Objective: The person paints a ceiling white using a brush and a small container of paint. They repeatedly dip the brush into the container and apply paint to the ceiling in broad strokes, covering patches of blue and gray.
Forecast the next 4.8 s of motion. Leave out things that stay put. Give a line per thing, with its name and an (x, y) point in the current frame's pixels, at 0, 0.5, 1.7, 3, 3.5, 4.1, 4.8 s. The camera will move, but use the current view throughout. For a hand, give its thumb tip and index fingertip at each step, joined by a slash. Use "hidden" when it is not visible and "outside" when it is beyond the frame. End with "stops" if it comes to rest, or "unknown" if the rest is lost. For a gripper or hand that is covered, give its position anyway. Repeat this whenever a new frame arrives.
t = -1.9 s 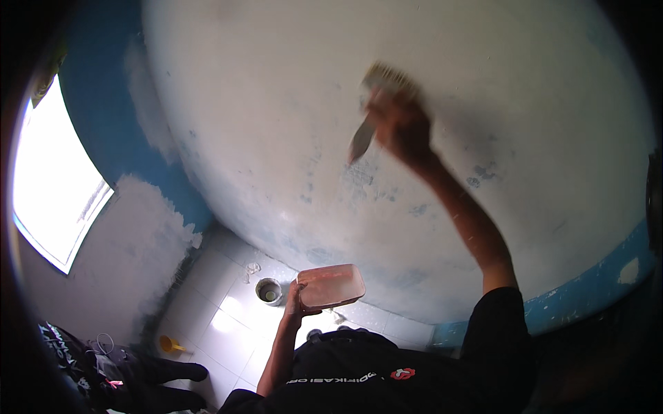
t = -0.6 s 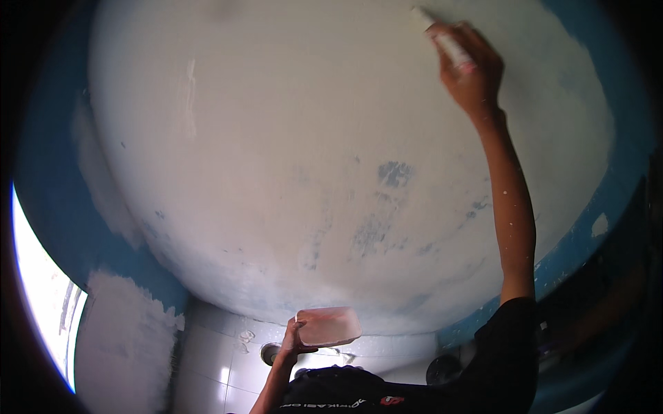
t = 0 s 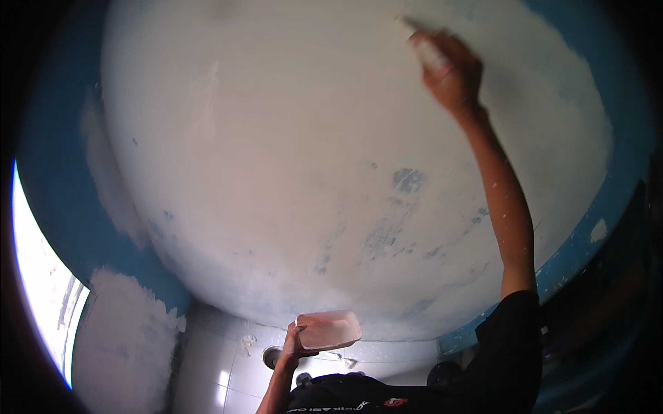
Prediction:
wide white paintbrush: (423, 46) (418, 15) (338, 257) (337, 323) (331, 321) (335, 330) (361, 354)
pink rectangular paint container: (328, 330) (321, 328) (317, 339) (299, 337) (311, 325) (318, 334) (361, 355)
left hand: (304, 327)/(305, 322) (296, 325)/(299, 320) (291, 338)/(293, 332) (272, 347)/(267, 331) (286, 327)/(281, 311) (291, 334)/(286, 321) (335, 347)/(338, 336)
right hand: (412, 72)/(407, 57) (405, 32)/(405, 25) (341, 275)/(337, 265) (338, 325)/(336, 325) (343, 326)/(331, 323) (339, 334)/(333, 332) (367, 355)/(362, 352)

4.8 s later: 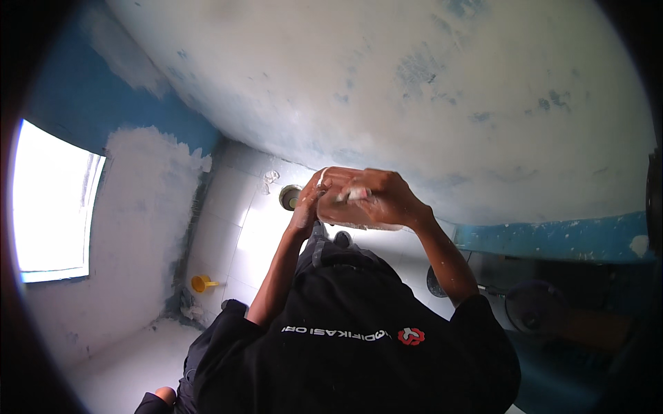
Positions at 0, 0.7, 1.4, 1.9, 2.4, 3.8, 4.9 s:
wide white paintbrush: (349, 196) (357, 206) (296, 161) (267, 156) (269, 152) (256, 178) (304, 169)
pink rectangular paint container: (352, 199) (357, 203) (296, 158) (276, 153) (270, 153) (274, 164) (268, 164)
left hand: (323, 181)/(333, 171) (328, 190)/(332, 178) (257, 147)/(272, 139) (242, 139)/(258, 130) (237, 139)/(254, 131) (245, 153)/(255, 142) (240, 157)/(249, 154)
right hand: (356, 199)/(351, 194) (360, 216)/(354, 209) (306, 172)/(293, 162) (275, 158)/(267, 149) (274, 158)/(268, 149) (264, 185)/(257, 178) (325, 171)/(324, 169)

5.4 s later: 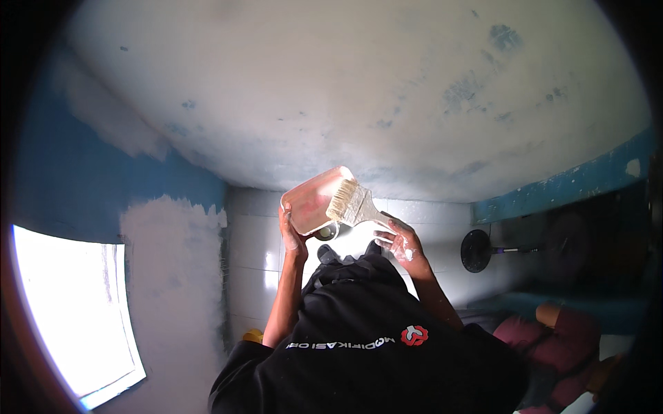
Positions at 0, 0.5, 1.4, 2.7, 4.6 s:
wide white paintbrush: (358, 207) (355, 213) (379, 199) (425, 173) (428, 177)
pink rectangular paint container: (318, 201) (321, 208) (338, 199) (354, 201) (348, 205)
left hand: (286, 206)/(293, 198) (293, 209)/(295, 201) (314, 198)/(313, 191) (329, 202)/(328, 200) (323, 203)/(323, 203)
right hand: (392, 222)/(382, 214) (365, 228)/(366, 234) (383, 215)/(376, 217) (422, 181)/(421, 190) (427, 179)/(423, 188)

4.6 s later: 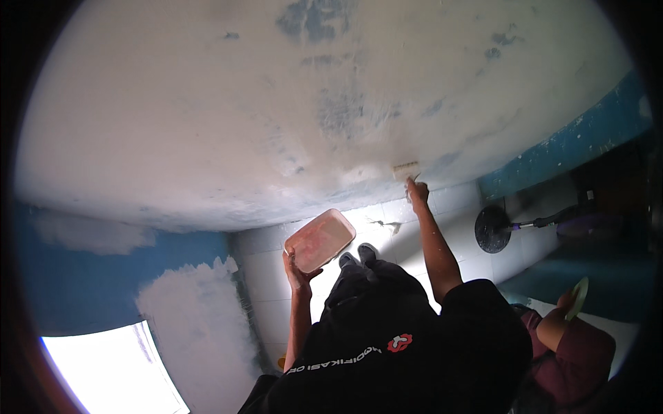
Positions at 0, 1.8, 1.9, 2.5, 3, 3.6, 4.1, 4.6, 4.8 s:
wide white paintbrush: (408, 175) (384, 184) (386, 182) (383, 203) (367, 179) (389, 176) (384, 182) (388, 190) (404, 169)
pink rectangular paint container: (319, 241) (308, 258) (308, 258) (320, 268) (335, 274) (336, 275) (345, 277) (349, 279) (350, 279)
left hand: (290, 250)/(296, 244) (279, 264)/(284, 257) (277, 266)/(283, 259) (287, 278)/(295, 271) (306, 286)/(313, 278) (310, 287)/(313, 279) (319, 286)/(324, 280) (325, 289)/(328, 283) (327, 288)/(329, 282)
right hand: (408, 178)/(406, 189) (382, 189)/(387, 203) (385, 185)/(390, 199) (381, 206)/(384, 206) (368, 189)/(368, 198) (386, 189)/(383, 201) (387, 190)/(390, 205) (391, 193)/(394, 209) (406, 179)/(405, 194)

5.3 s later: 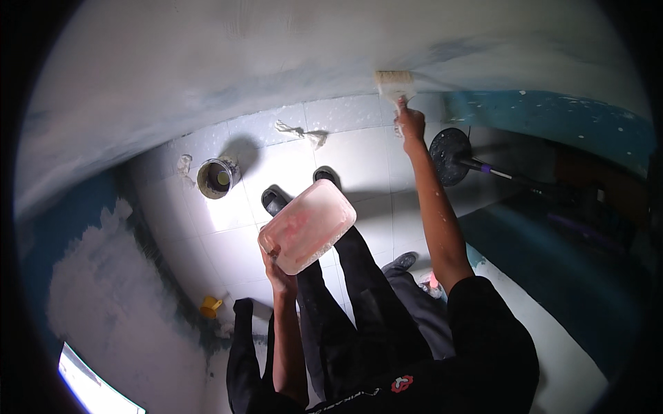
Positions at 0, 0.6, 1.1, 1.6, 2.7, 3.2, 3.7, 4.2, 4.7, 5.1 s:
wide white paintbrush: (397, 90) (358, 91) (365, 83) (413, 63) (382, 65) (353, 64) (325, 91) (337, 62) (402, 40) (329, 70)
left hand: (270, 247)/(272, 227) (269, 249)/(268, 231) (266, 247)/(265, 228) (264, 251)/(265, 229) (270, 260)/(263, 238) (273, 259)/(257, 235) (276, 262)/(249, 234) (275, 264)/(249, 237) (273, 266)/(249, 240) (272, 266)/(244, 237)
right hand: (402, 93)/(397, 114) (362, 97)/(360, 119) (368, 96)/(364, 117) (408, 82)/(396, 99) (383, 83)/(372, 108) (358, 76)/(351, 103) (334, 95)/(327, 120) (334, 76)/(328, 93) (395, 59)/(377, 92) (330, 75)/(329, 102)

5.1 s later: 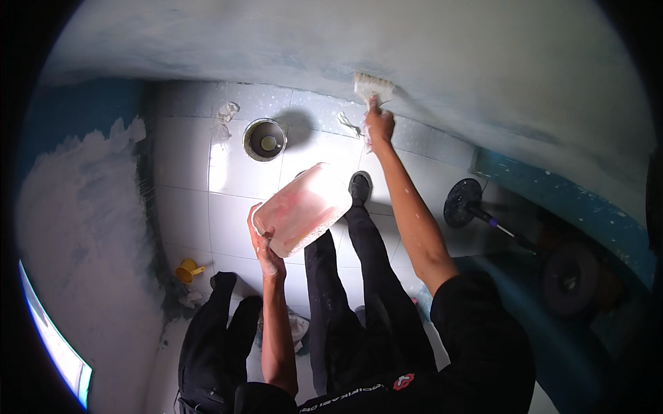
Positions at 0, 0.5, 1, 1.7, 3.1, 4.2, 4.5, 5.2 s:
wide white paintbrush: (373, 92) (376, 98) (430, 87) (398, 76) (439, 121) (560, 169) (565, 120) (557, 103)
pink rectangular paint container: (301, 209) (300, 211) (303, 219) (312, 218) (326, 231) (313, 242) (316, 232) (314, 217)
left hand: (272, 233)/(261, 206) (267, 233)/(259, 207) (270, 247)/(258, 216) (284, 255)/(268, 225) (285, 290)/(272, 232) (270, 278)/(264, 217) (266, 271)/(261, 216) (269, 258)/(260, 207)
right hand: (372, 98)/(366, 120) (377, 108)/(373, 126) (422, 105)/(407, 121) (394, 94)/(385, 102) (431, 143)/(427, 145) (557, 209)/(528, 203) (550, 154)/(534, 134) (547, 135)/(517, 129)

